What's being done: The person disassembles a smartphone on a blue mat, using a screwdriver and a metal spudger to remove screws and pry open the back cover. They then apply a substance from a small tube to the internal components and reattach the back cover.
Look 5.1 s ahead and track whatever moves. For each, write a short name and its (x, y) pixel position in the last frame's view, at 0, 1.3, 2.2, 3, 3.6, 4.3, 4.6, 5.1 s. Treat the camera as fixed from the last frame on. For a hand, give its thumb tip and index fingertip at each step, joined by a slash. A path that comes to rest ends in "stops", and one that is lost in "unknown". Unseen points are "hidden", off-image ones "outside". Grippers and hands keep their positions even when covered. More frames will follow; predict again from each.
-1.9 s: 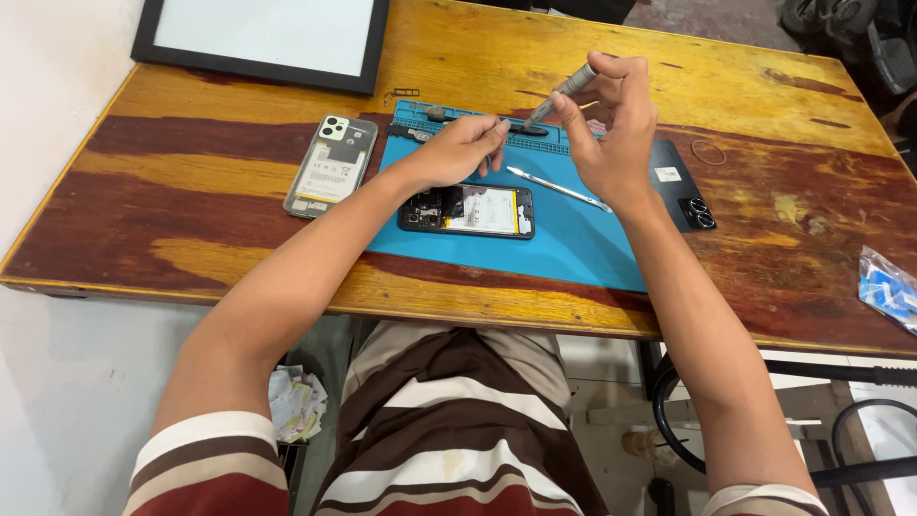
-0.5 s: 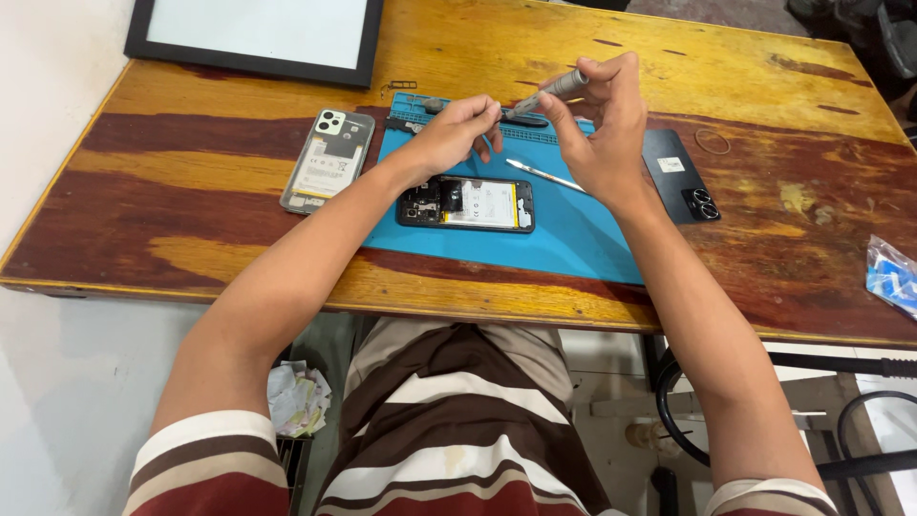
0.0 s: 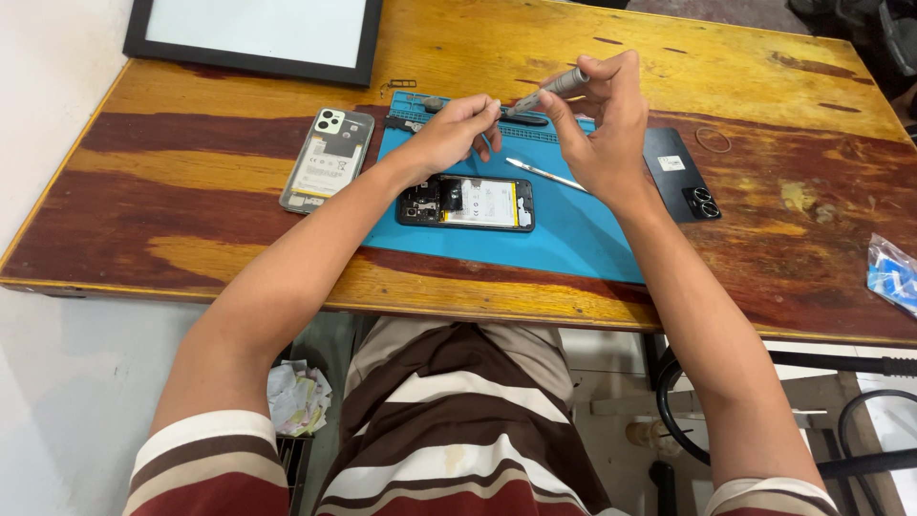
gray precision screwdriver: (549, 90) (560, 101) (527, 167) (541, 186) (541, 184) (543, 178) (543, 177) (563, 100)
left hand: (497, 103)/(496, 132) (513, 113)/(516, 163) (526, 160)/(527, 219) (475, 125)/(479, 117) (475, 128)/(473, 121) (480, 126)/(468, 125) (480, 124)/(467, 124) (481, 82)/(483, 112)
right hand: (545, 92)/(585, 74) (559, 86)/(587, 58) (528, 162)/(520, 128) (561, 176)/(548, 171) (563, 168)/(559, 164) (540, 196)/(555, 166) (536, 195)/(557, 167) (564, 99)/(590, 83)

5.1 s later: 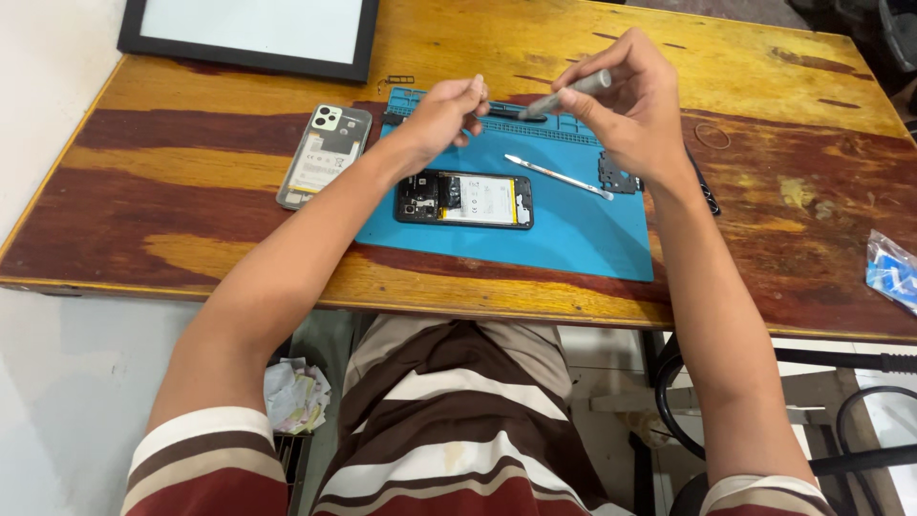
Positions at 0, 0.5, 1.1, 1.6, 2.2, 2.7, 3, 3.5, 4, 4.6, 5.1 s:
gray precision screwdriver: (562, 96) (572, 81) (562, 85) (566, 80) (548, 94) (547, 95) (549, 94) (549, 94) (549, 95) (552, 97) (539, 107)
left hand: (479, 80)/(482, 109) (489, 81)/(495, 113) (491, 81)/(488, 115) (483, 77)/(488, 106) (491, 85)/(492, 116) (491, 85)/(492, 116) (490, 87)/(495, 115) (492, 89)/(497, 116) (494, 89)/(496, 118) (479, 77)/(482, 109) (457, 68)/(442, 90)
right hand: (562, 95)/(588, 79) (573, 78)/(610, 61) (564, 82)/(598, 66) (570, 76)/(600, 63) (546, 95)/(574, 80) (546, 97)/(572, 82) (548, 96)/(574, 81) (549, 96)/(576, 80) (548, 96)/(576, 81) (548, 96)/(570, 79) (533, 102)/(549, 72)

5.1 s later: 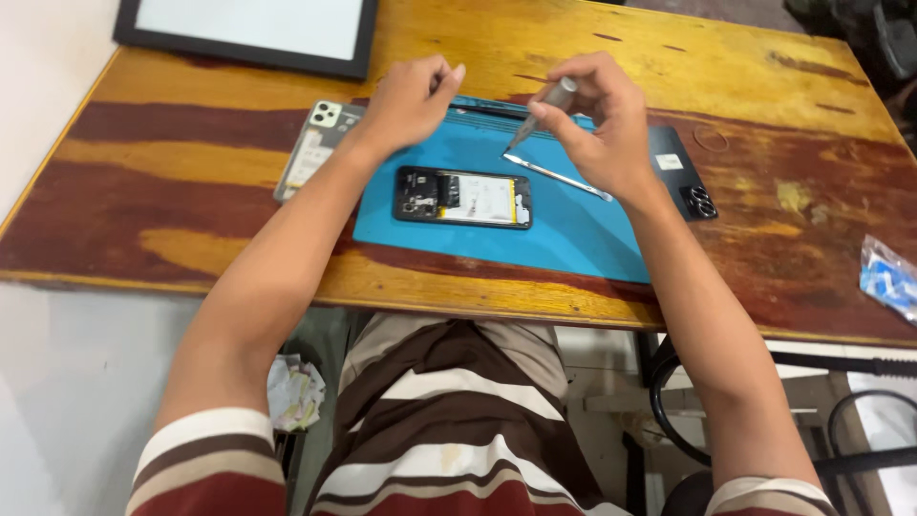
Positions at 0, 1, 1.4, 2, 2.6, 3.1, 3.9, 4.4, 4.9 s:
gray precision screwdriver: (540, 113) (414, 130) (412, 130) (415, 142) (409, 144) (417, 150) (425, 135) (567, 39) hidden
left hand: (459, 72)/(444, 93) (355, 60)/(352, 79) (357, 60)/(354, 80) (359, 61)/(356, 80) (369, 58)/(367, 71) (410, 70)/(403, 78) (420, 77)/(413, 80) (428, 69)/(423, 71) (555, 172)/(550, 164)
right hand: (535, 108)/(552, 79) (401, 119)/(411, 97) (397, 126)/(410, 100) (408, 120)/(399, 108) (399, 134)/(402, 119) (404, 145)/(408, 128) (418, 128)/(422, 111) (548, 32)/(551, 31) (517, 145)/(518, 141)

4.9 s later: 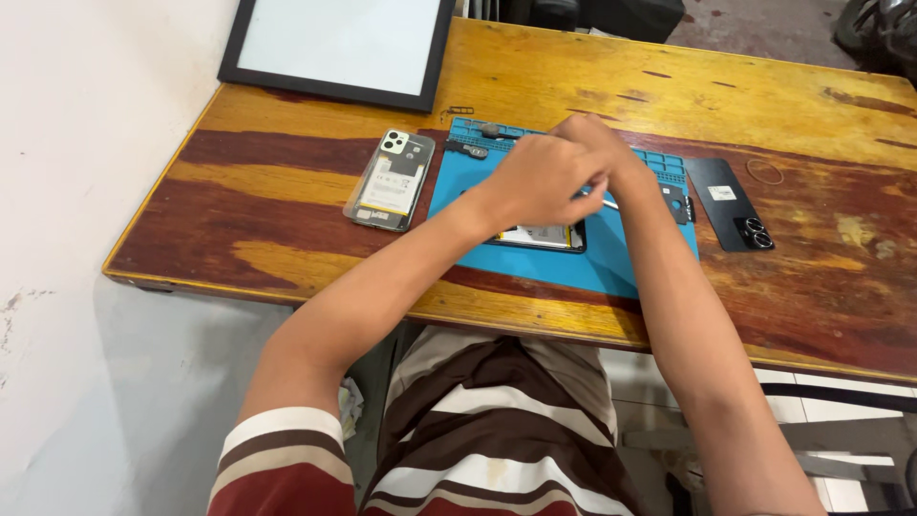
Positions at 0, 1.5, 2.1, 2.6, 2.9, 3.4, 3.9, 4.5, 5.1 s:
gray precision screwdriver: hidden (527, 156) (554, 108) (556, 100) (573, 91) (563, 90) (545, 107) (565, 63) (560, 66)
left hand: (601, 186)/(597, 178) (495, 105)/(486, 109) (519, 87)/(521, 101) (517, 82)/(521, 95) (520, 74)/(523, 98) (495, 52)/(501, 79) (491, 54)/(494, 85) (497, 54)/(499, 85) (500, 57)/(500, 86)
right hand: (560, 159)/(560, 155) (510, 179)/(510, 172) (528, 114)/(534, 109) (527, 90)/(541, 89) (528, 84)/(556, 85) (538, 77)/(540, 83) (533, 92)/(538, 112) (575, 52)/(566, 52) (562, 59)/(556, 56)

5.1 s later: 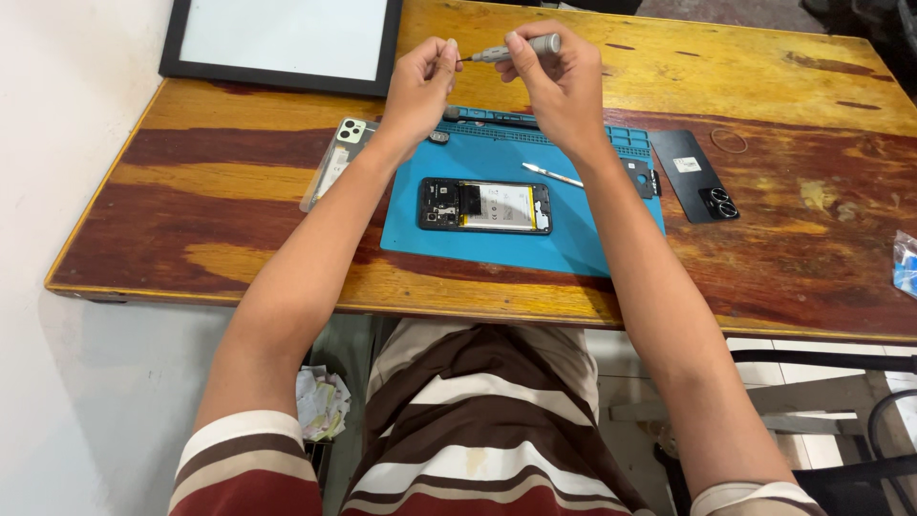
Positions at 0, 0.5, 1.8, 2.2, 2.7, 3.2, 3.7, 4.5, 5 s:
gray precision screwdriver: (513, 50) (513, 50) (433, 160) (427, 170) (431, 174) (427, 175) (427, 174) (555, 52) (563, 44)
left hand: (455, 44)/(458, 75) (424, 32)/(451, 53) (428, 37)/(447, 69) (427, 36)/(446, 70) (427, 36)/(446, 73) (430, 37)/(447, 77) (432, 39)/(448, 80) (470, 130)/(468, 120) (496, 140)/(492, 135)
right hand: (514, 43)/(509, 41) (518, 35)/(513, 44) (408, 157)/(437, 168) (404, 176)/(414, 177) (412, 188)/(403, 172) (410, 195)/(401, 176) (410, 191)/(403, 179) (534, 33)/(538, 44) (544, 27)/(547, 36)

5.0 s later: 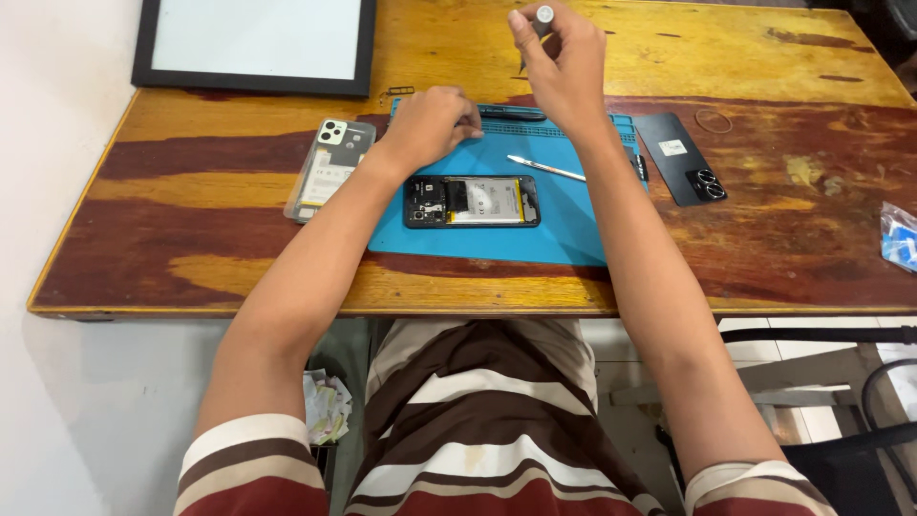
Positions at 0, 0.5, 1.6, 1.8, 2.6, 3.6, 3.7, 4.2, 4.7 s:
gray precision screwdriver: (536, 33) (538, 30) (517, 36) (520, 35) (504, 34) (494, 42) (501, 38) (525, 49) (512, 61)
opened black smartphone with exposed battery: (471, 202) (471, 202) (471, 202) (471, 202) (471, 202) (471, 202) (471, 202) (470, 204) (450, 189)
left hand: (477, 135)/(472, 130) (468, 107)/(467, 98) (444, 75)/(438, 80) (452, 81)/(440, 88) (428, 45)/(431, 73) (436, 51)/(450, 70) (439, 50)/(450, 63) (490, 236)/(513, 167) (473, 207)/(465, 150)
right hand: (515, 17)/(519, 26) (517, 13)/(521, 22) (505, 14)/(501, 20) (507, 13)/(502, 20) (507, 17)/(495, 10) (496, 27)/(488, 20) (501, 19)/(496, 17) (504, 28)/(520, 8) (495, 37)/(504, 16)

